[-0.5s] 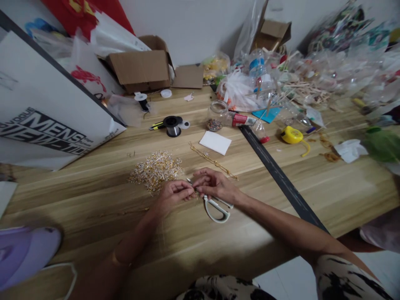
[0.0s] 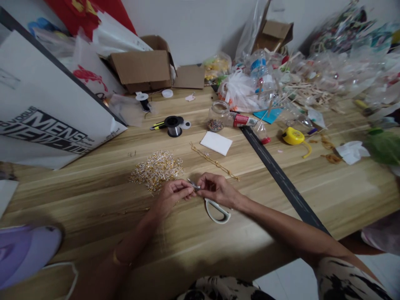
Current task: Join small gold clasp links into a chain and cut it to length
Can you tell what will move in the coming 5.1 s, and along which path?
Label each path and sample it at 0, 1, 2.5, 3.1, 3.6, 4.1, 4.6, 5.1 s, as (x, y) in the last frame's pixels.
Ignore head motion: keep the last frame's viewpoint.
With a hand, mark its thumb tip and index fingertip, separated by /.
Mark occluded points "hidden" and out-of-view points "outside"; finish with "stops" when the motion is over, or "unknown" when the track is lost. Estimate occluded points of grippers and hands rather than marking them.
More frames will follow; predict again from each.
white-handled scissors: (212, 204) (212, 204) (208, 200) (219, 204) (212, 189) (205, 196) stops
left hand: (195, 190)/(194, 191) (195, 191)/(196, 189) (192, 191)/(192, 194) (186, 184)/(186, 188) (186, 184)/(185, 189) (187, 186)/(188, 187) (191, 191)/(193, 191) (191, 190)/(193, 191)
right hand: (196, 194)/(199, 189) (198, 188)/(200, 191) (214, 207)/(211, 196) (232, 217)/(217, 200) (215, 214)/(208, 184) (207, 219)/(200, 186) (209, 210)/(201, 187) (209, 207)/(199, 189)

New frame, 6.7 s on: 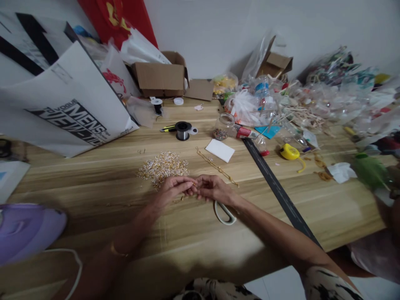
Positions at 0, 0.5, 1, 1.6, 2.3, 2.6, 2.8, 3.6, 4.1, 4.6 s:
gold link chain: (182, 197) (184, 199) (183, 198) (179, 200) (169, 201) (168, 201) (168, 200) (182, 206) (193, 203) (190, 200)
left hand: (194, 185)/(197, 185) (193, 188)/(197, 186) (180, 190)/(182, 194) (170, 203)/(170, 207) (154, 204)/(152, 208) (153, 203)/(150, 208) (152, 202)/(149, 208) (174, 196)/(173, 202) (193, 192)/(191, 195) (180, 190)/(184, 193)
right hand: (194, 192)/(192, 190) (213, 188)/(210, 189) (221, 188)/(218, 189) (225, 185)/(221, 188) (214, 191)/(213, 193) (214, 190)/(213, 191) (214, 190)/(213, 192) (227, 228)/(227, 230) (218, 270)/(217, 274) (218, 265)/(216, 263)

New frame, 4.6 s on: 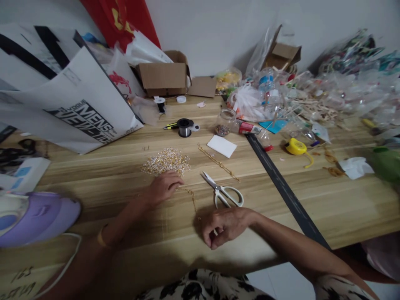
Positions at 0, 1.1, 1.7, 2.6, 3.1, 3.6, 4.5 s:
left hand: (180, 183)/(185, 186) (176, 173)/(176, 175) (185, 194)/(189, 185) (196, 178)/(199, 169) (196, 168)/(196, 172) (155, 155)/(154, 157) (195, 168)/(192, 171)

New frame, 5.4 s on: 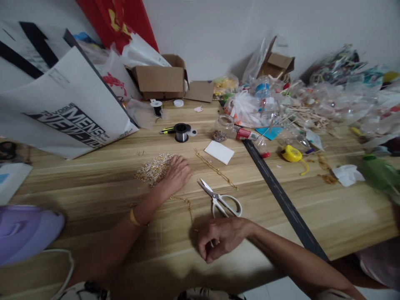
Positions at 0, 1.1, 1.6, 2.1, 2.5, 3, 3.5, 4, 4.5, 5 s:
white-handled scissors: (219, 199) (219, 199) (219, 199) (216, 202) (223, 218) (217, 227) stops
gold link chain: (187, 201) (189, 204) (186, 203) (186, 202) (185, 202) (179, 207) (184, 199) (187, 197) (180, 201) (177, 203)
left hand: (192, 173)/(189, 174) (188, 204)/(183, 216) (192, 247)/(188, 252) (161, 248)/(164, 254) (153, 250)/(156, 259) (144, 248)/(147, 256) (153, 224)/(156, 229) (161, 221)/(167, 223) (157, 220)/(161, 215) (160, 233)/(164, 210)
right hand: (210, 266)/(209, 265) (205, 253)/(202, 254) (186, 279)/(183, 272) (222, 212)/(215, 198) (224, 220)/(222, 220) (187, 202)/(186, 199) (201, 189)/(204, 190) (207, 182)/(208, 185) (203, 187)/(203, 182) (187, 223)/(182, 197)

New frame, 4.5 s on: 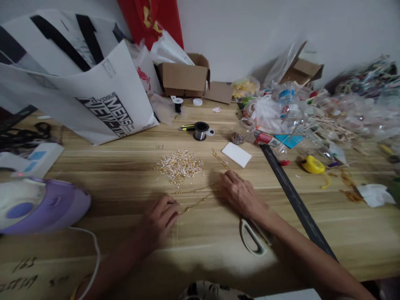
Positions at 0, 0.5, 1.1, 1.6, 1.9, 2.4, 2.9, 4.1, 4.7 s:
left hand: (177, 212)/(180, 208) (177, 225)/(183, 203) (172, 234)/(182, 214) (173, 231)/(184, 213) (172, 234)/(183, 217) (171, 240)/(181, 222) (175, 241)/(184, 219) (165, 221)/(169, 220) (173, 221)/(175, 221)
right hand: (222, 186)/(221, 181) (205, 219)/(200, 193) (218, 205)/(216, 181) (222, 204)/(221, 181) (221, 202)/(221, 179) (221, 203)/(220, 179) (218, 205)/(218, 179) (195, 237)/(187, 205) (186, 258)/(179, 219)

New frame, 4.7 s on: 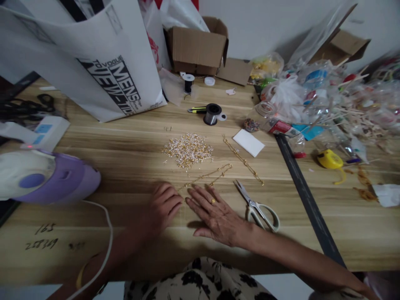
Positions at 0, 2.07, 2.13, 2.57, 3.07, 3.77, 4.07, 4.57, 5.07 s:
gold link chain: (204, 180) (213, 177) (213, 177) (212, 177) (211, 178) (211, 179) (211, 178) (211, 178) (203, 183)
right hand: (194, 237)/(187, 201) (226, 191)/(228, 168) (226, 191)/(228, 168) (228, 183)/(227, 167) (227, 174)/(223, 174) (230, 171)/(226, 174) (229, 171)/(226, 173) (229, 172)/(225, 173) (224, 186)/(221, 187)

